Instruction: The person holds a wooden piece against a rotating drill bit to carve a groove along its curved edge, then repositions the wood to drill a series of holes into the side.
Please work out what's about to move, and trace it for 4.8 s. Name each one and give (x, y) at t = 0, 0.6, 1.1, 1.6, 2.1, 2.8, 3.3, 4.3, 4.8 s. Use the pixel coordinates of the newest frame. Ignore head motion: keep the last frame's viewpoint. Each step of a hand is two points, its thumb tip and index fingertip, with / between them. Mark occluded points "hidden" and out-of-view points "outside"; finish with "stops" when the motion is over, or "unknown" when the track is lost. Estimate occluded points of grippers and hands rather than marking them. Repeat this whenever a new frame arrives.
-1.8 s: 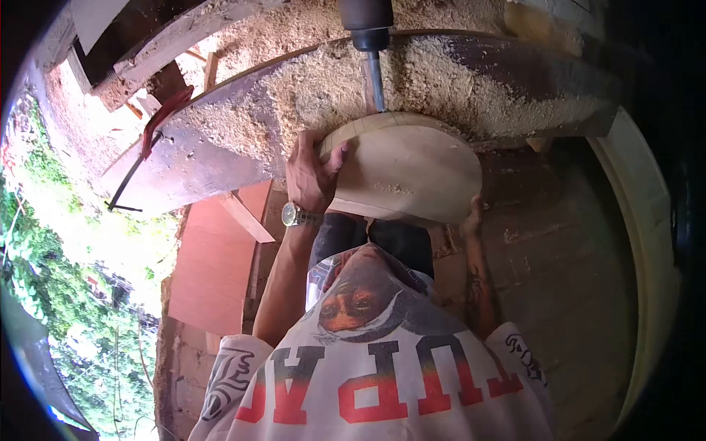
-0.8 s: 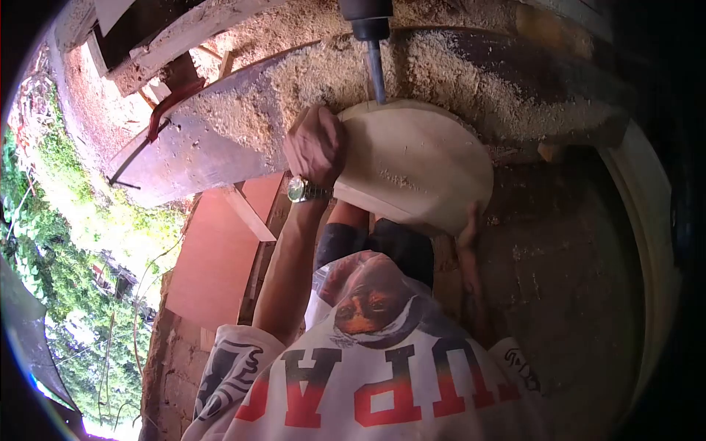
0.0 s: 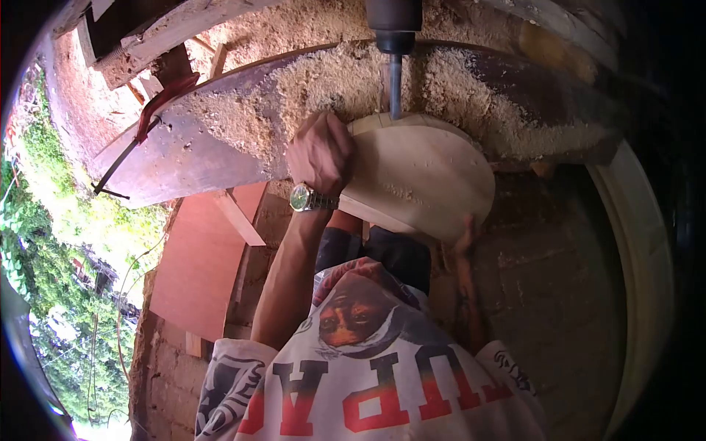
left hand: (336, 122)/(334, 132) (338, 117)/(336, 130) (338, 116)/(338, 127) (337, 114)/(341, 126) (340, 107)/(342, 116) (342, 109)/(340, 113) (340, 115)/(340, 120) (329, 81)/(338, 100) (334, 83)/(340, 102)

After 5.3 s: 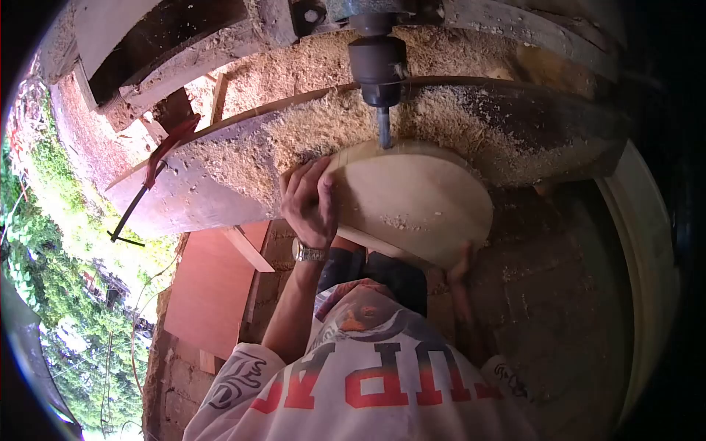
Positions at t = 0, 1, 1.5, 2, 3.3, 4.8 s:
curved pale wooden board: (409, 203) (416, 197) (414, 208) (418, 192) (413, 207) (408, 220)
left hand: (329, 170)/(324, 157) (326, 152)/(327, 145) (328, 175)/(329, 167) (325, 148)/(325, 141) (326, 175)/(328, 168) (325, 200)/(327, 193)
right hand: (467, 243)/(460, 235) (479, 243)/(473, 228) (470, 245)/(466, 235) (480, 236)/(474, 222) (474, 245)/(465, 232) (464, 253)/(462, 242)

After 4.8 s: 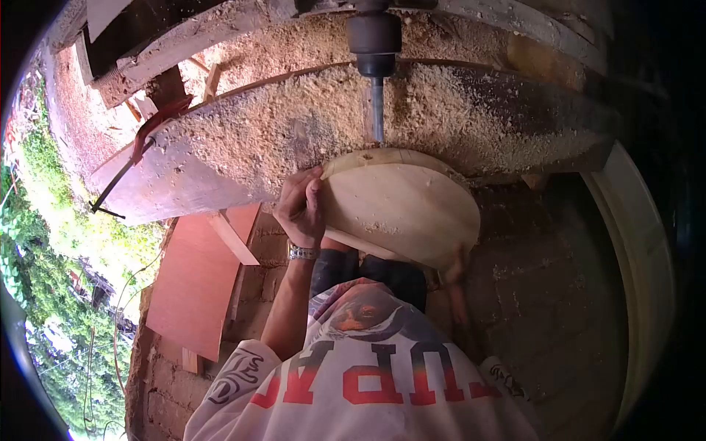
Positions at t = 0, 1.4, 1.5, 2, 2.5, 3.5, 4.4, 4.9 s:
curved pale wooden board: (399, 207) (387, 196) (388, 197) (386, 200) (387, 199) (392, 179) (393, 176) (394, 171)
left hand: (315, 177)/(317, 171) (324, 162)/(304, 152) (322, 163)/(303, 152) (326, 161)/(305, 152) (325, 156)/(305, 148) (311, 135)/(297, 129) (311, 128)/(296, 125) (308, 119)/(296, 117)
right hand: (455, 247)/(453, 236) (456, 236)/(451, 223) (455, 235)/(450, 223) (458, 243)/(453, 231) (457, 243)/(449, 231) (458, 226)/(453, 215) (467, 220)/(457, 209) (469, 220)/(461, 208)

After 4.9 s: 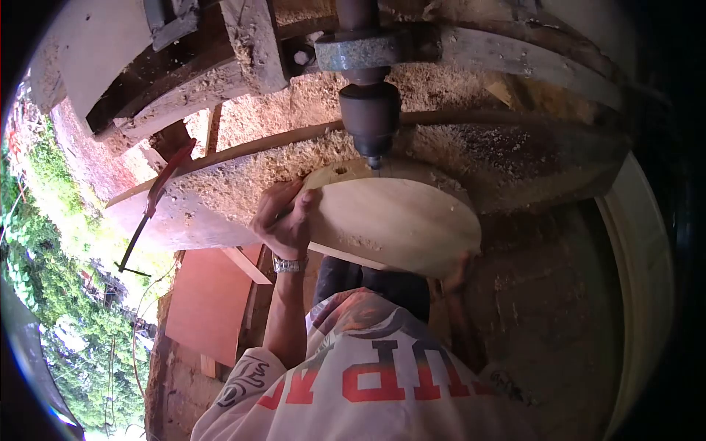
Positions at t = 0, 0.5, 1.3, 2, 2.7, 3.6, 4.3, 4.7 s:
curved pale wooden board: (394, 218) (392, 230) (389, 242) (397, 238) (399, 237) (398, 237) (400, 232) (402, 229)
left hand: (309, 188)/(297, 182) (313, 210)/(301, 203) (316, 222)/(308, 216) (327, 220)/(315, 213) (330, 217)/(317, 213) (329, 216)/(316, 211) (326, 207)/(314, 202) (325, 204)/(313, 198)
right hand: (466, 253)/(461, 238) (461, 254)/(458, 238) (455, 264)/(449, 250) (458, 265)/(454, 251) (465, 267)/(461, 251) (466, 267)/(463, 249) (470, 261)/(467, 245) (474, 259)/(469, 243)

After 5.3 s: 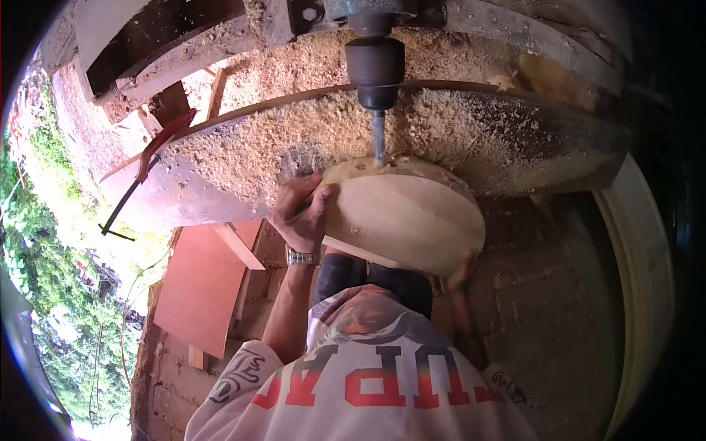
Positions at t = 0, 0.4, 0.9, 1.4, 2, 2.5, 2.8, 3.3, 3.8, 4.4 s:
curved pale wooden board: (402, 216) (405, 205) (405, 200) (402, 215) (407, 193) (404, 217) (406, 193) (408, 191) (402, 224) (405, 217)
left hand: (327, 184)/(315, 179) (323, 165)/(311, 163) (321, 158)/(311, 153) (322, 182)/(314, 180) (320, 145)/(308, 143) (324, 181)/(316, 179) (315, 144)/(308, 146) (316, 143)/(306, 144) (331, 194)/(321, 192) (335, 180)/(324, 179)
right hand: (472, 253)/(467, 239) (463, 254)/(473, 237) (480, 242)/(475, 227) (473, 251)/(469, 236) (479, 239)/(474, 225) (475, 249)/(470, 234) (481, 234)/(474, 219) (486, 225)/(480, 215) (475, 252)/(470, 240) (475, 249)/(475, 238)

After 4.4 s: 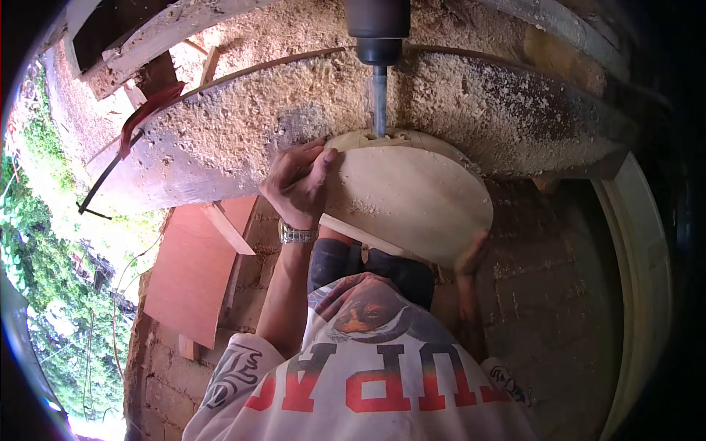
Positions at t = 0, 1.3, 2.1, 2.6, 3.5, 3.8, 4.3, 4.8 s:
curved pale wooden board: (406, 196) (403, 197) (402, 170) (402, 179) (407, 197) (409, 191) (410, 195) (417, 192)
left hand: (330, 149)/(318, 148) (332, 148)/(317, 147) (309, 101)/(297, 101) (315, 118)/(301, 118) (328, 151)/(316, 154) (328, 146)/(313, 145) (333, 149)/(318, 151) (333, 151)/(320, 152)
right hand: (478, 234)/(477, 223) (483, 240)/(476, 227) (480, 224)/(465, 210) (483, 221)/(475, 204) (489, 233)/(477, 218) (503, 232)/(483, 218) (485, 233)/(473, 219) (494, 224)/(485, 216)

